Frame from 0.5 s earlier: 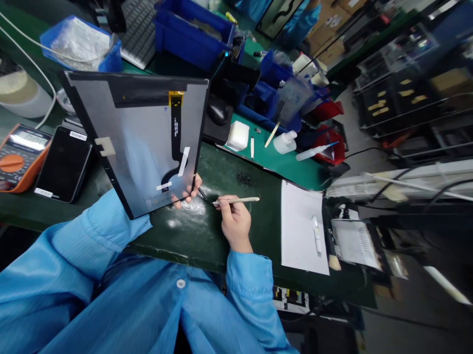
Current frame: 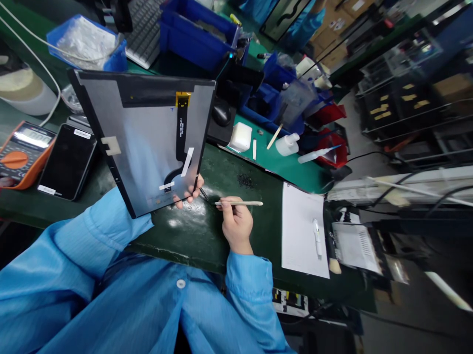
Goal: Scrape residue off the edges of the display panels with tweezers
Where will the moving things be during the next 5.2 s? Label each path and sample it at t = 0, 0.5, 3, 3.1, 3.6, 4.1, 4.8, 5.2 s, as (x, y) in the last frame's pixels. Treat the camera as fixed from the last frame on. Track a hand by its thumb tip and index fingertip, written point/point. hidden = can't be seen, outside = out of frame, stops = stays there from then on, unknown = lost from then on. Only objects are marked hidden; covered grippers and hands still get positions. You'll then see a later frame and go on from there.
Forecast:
display panel with flex cable: (146, 141) (146, 139) (141, 132) (141, 132) (140, 133) (144, 141) (152, 150) (162, 156)
metal tweezers: (205, 197) (206, 196) (205, 196) (205, 196) (205, 195) (205, 196) (231, 167) (227, 168)
cream scraper stick: (242, 203) (235, 205) (239, 207) (239, 208) (235, 208) (243, 208) (248, 177) (251, 178)
left hand: (185, 178)/(197, 184) (183, 196)/(196, 192) (190, 181)/(192, 187) unknown
right hand: (223, 201)/(219, 203) (219, 202)/(214, 206) (222, 204)/(216, 206) (222, 204)/(216, 206) (220, 204)/(213, 207) (226, 204)/(219, 206) (237, 173)/(228, 169) (242, 175)/(230, 176)

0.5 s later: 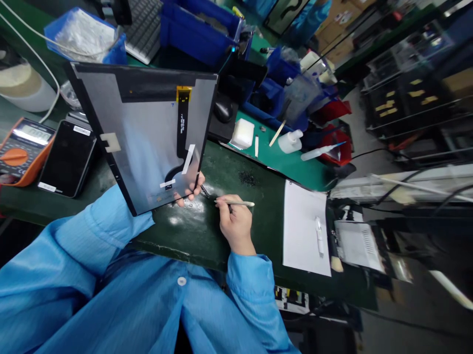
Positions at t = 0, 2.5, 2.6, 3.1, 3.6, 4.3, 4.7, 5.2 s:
display panel with flex cable: (146, 136) (141, 128) (141, 129) (140, 129) (145, 138) (152, 147) (163, 153) (166, 153)
metal tweezers: (207, 194) (206, 194) (206, 194) (206, 193) (207, 194) (233, 165) (229, 166) (229, 166)
cream scraper stick: (236, 203) (240, 205) (241, 206) (236, 206) (244, 206) (250, 174) stops
left hand: (184, 194)/(197, 190) (191, 179)/(193, 185) unknown
right hand: (221, 200)/(215, 204) (223, 202)/(217, 204) (223, 202)/(217, 204) (221, 202)/(214, 205) (228, 202)/(221, 204) (239, 171)/(229, 167) (245, 172)/(232, 174) (247, 171)/(234, 181)

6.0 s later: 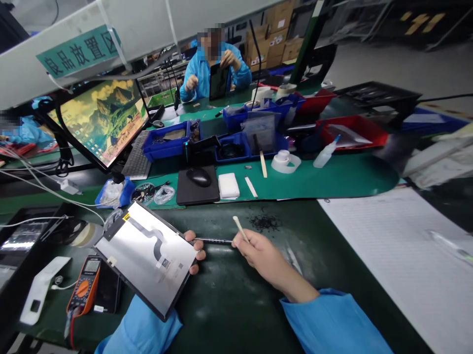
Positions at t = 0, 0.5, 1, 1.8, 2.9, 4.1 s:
metal tweezers: (214, 241) (213, 242) (214, 240) (217, 241) (207, 232) (210, 228)
cream scraper stick: (242, 231) (242, 234) (240, 236) (235, 236) (269, 212) (279, 234)
left hand: (173, 236)/(186, 240) (175, 236)/(185, 240) (178, 237)/(188, 240) (186, 241)/(198, 245) (183, 234)/(185, 235) (184, 229)/(195, 230)
right hand: (234, 238)/(239, 249) (235, 241)/(240, 252) (237, 247)/(240, 254) (236, 243)/(236, 250) (267, 217)/(260, 217) unknown

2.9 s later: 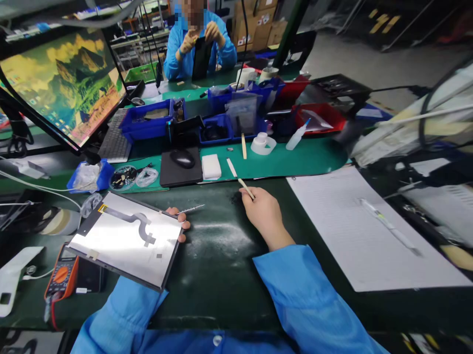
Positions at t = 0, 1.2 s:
cream scraper stick: (246, 189) (254, 206)
left hand: (167, 213)/(169, 214) (168, 209)/(179, 209)

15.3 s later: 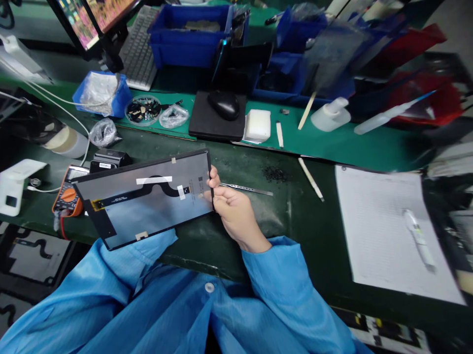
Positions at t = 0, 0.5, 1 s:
right hand: (210, 200)/(208, 201) (215, 200)/(210, 207) (242, 180)/(242, 176)

